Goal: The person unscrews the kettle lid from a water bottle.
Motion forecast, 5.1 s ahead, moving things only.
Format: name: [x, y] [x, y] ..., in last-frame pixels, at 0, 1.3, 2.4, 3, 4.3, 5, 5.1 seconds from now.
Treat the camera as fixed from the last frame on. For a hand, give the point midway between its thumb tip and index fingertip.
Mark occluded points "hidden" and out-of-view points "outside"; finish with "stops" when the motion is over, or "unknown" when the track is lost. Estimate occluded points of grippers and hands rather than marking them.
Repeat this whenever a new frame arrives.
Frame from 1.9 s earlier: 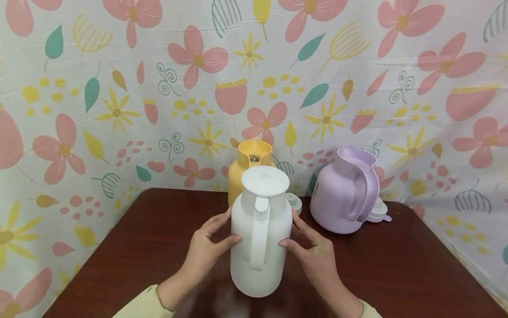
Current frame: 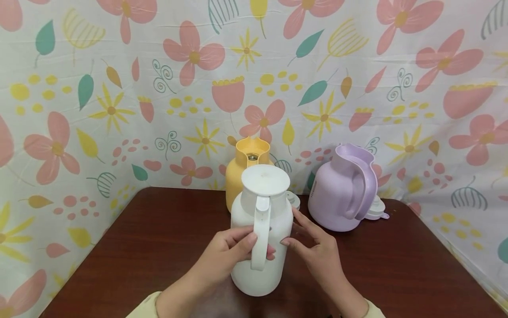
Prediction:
right hand: [295, 224] [287, 181] [270, 187] [272, 189] [292, 169] [280, 180] [275, 180]

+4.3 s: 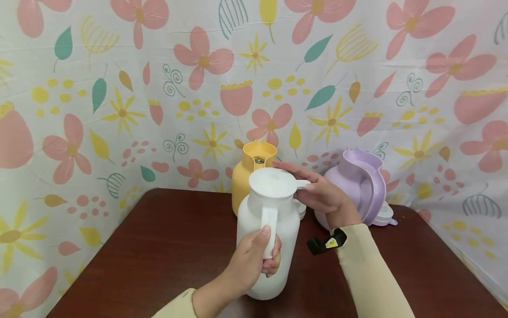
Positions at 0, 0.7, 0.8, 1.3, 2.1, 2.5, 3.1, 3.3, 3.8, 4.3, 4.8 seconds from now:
right hand: [299, 173] [288, 183] [282, 184] [276, 182] [278, 185] [279, 186] [279, 187] [280, 187] [284, 173] [277, 181] [279, 183]

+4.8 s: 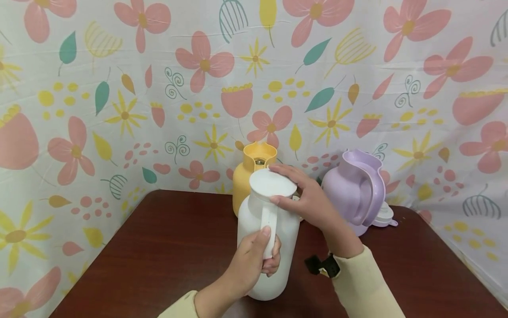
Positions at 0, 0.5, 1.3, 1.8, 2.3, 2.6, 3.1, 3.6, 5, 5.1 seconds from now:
right hand: [279, 182] [279, 183] [281, 180] [280, 158] [275, 179] stops

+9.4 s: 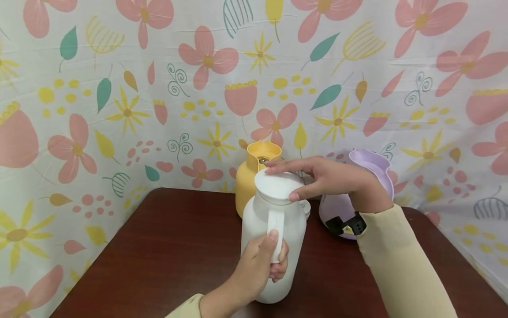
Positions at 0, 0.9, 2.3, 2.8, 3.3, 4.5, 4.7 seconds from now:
right hand: [287, 184] [284, 183] [288, 183] [292, 154] [291, 179] [283, 182] [285, 183]

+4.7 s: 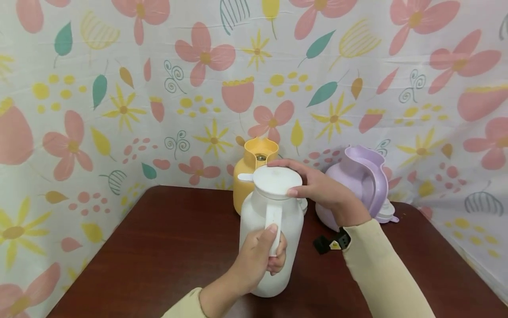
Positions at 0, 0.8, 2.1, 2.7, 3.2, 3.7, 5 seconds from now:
right hand: [282, 179] [292, 158] [281, 178] [285, 172] [300, 165] [292, 179] [290, 177]

